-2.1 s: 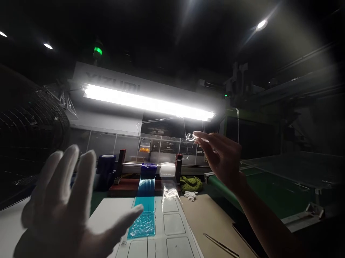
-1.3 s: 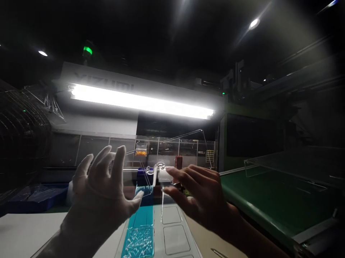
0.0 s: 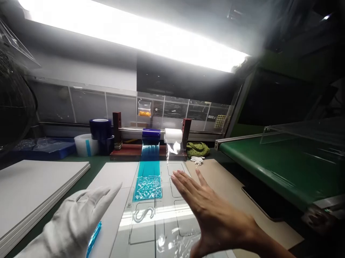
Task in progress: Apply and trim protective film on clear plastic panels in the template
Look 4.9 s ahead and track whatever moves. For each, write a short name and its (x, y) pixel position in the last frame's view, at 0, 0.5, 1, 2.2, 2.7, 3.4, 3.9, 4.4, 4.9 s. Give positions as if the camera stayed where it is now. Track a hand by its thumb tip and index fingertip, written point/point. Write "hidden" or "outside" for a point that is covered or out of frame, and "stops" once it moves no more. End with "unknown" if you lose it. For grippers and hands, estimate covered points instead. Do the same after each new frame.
clear plastic panel: (121, 219) (129, 236) (133, 232) hidden hidden outside outside outside outside
clear plastic panel: (178, 215) (181, 233) (184, 227) (213, 187) (204, 182) stops
slim craft knife: (228, 207) (228, 207) (228, 207) (228, 207) (228, 207) (206, 250) outside outside (242, 241)
curly clear plastic sprue: (144, 214) (153, 211) (156, 223) (195, 176) (188, 175) stops
right hand: (187, 254)/(173, 176) outside/(176, 192) (189, 245)/(170, 188) (211, 204)/(213, 171) (205, 186)/(206, 172) (207, 248)/outside outside outside (226, 247)/(239, 252)

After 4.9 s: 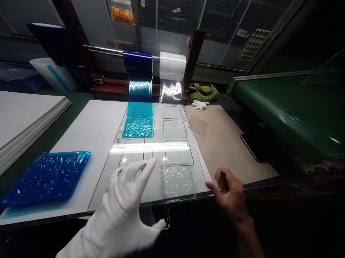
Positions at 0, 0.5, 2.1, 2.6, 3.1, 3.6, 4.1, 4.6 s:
clear plastic panel: (151, 197) (140, 203) (174, 150) stops
clear plastic panel: (199, 127) (199, 127) (199, 127) (198, 127) (204, 120) (182, 183) (176, 183) (178, 184)
slim craft knife: (223, 181) (230, 163) stops
curly clear plastic sprue: (187, 120) (187, 120) hidden hidden (195, 117) (194, 171) (186, 167) (191, 174)
left hand: (156, 211)/(154, 158) (111, 178)/(165, 169) unknown
right hand: (204, 181)/(215, 185) (184, 186)/(191, 146) (180, 158)/(171, 131) (189, 117)/(194, 110) (203, 108)/(200, 113) (216, 152)/(206, 156) (187, 163)/(181, 171) (194, 161)/(187, 173)

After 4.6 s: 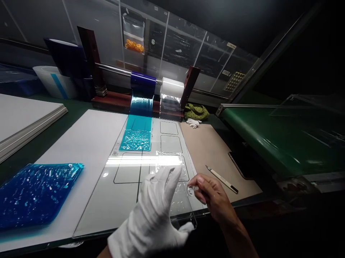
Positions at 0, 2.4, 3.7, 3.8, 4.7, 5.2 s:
clear plastic panel: (175, 201) (137, 210) (156, 238) (159, 238) (138, 193) (145, 178)
slim craft knife: (222, 180) (210, 175) (172, 232) (174, 232) (217, 174) (219, 174)
left hand: (185, 213)/(181, 168) (153, 243)/(150, 192) outside/(166, 197) outside/(173, 194) (158, 209)/(139, 163) (162, 173)/(147, 150)
right hand: (196, 176)/(189, 188) (211, 174)/(204, 176) outside/(181, 250) outside/(184, 252) (214, 170)/(212, 162) (156, 205)/(171, 167)

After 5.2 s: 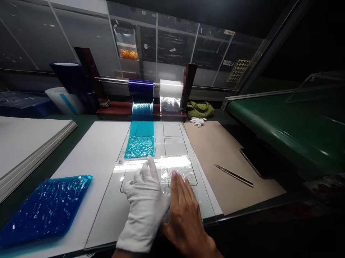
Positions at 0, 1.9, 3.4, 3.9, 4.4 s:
clear plastic panel: (151, 185) (174, 146) stops
panel covered in blue film: (140, 147) (140, 147) (135, 248) (136, 250) hidden
blue protective film from roll: (142, 120) (142, 120) (131, 166) (133, 161) (133, 161)
left hand: (164, 180)/(147, 157) (124, 135)/(118, 133) (97, 242)/(79, 248) unknown
right hand: (162, 214)/(172, 174) (182, 150)/(181, 125) unknown

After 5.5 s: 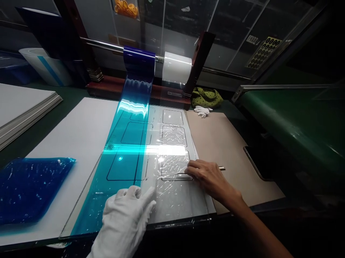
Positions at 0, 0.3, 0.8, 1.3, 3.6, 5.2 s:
clear plastic panel: (175, 163) (175, 163) (175, 163) (175, 163) (175, 163) (128, 126)
clear plastic panel: (175, 199) (175, 199) (175, 199) (178, 205) hidden (123, 166)
slim craft knife: (202, 171) (235, 179) (212, 215) (212, 211) (205, 143) (209, 178)
left hand: (150, 201)/(153, 192) (147, 212)/(150, 193) (162, 228)/(158, 211) (143, 205)/(161, 204) (153, 147)/(148, 150) (124, 107)/(120, 110)
right hand: (196, 169)/(189, 176) (225, 176)/(218, 182) (212, 218)/(210, 216) (214, 215)/(214, 216) (195, 140)/(195, 146) (205, 174)/(204, 180)

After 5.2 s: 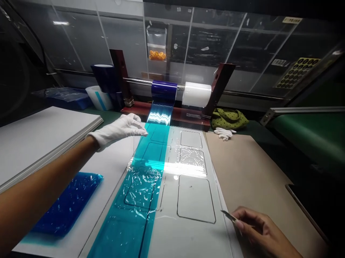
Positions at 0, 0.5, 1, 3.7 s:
slim craft knife: (237, 223) (213, 220) (184, 217) hidden
left hand: (149, 134)/(145, 135) (152, 135)/(151, 124) (109, 204)/(116, 192) (6, 209)/outside

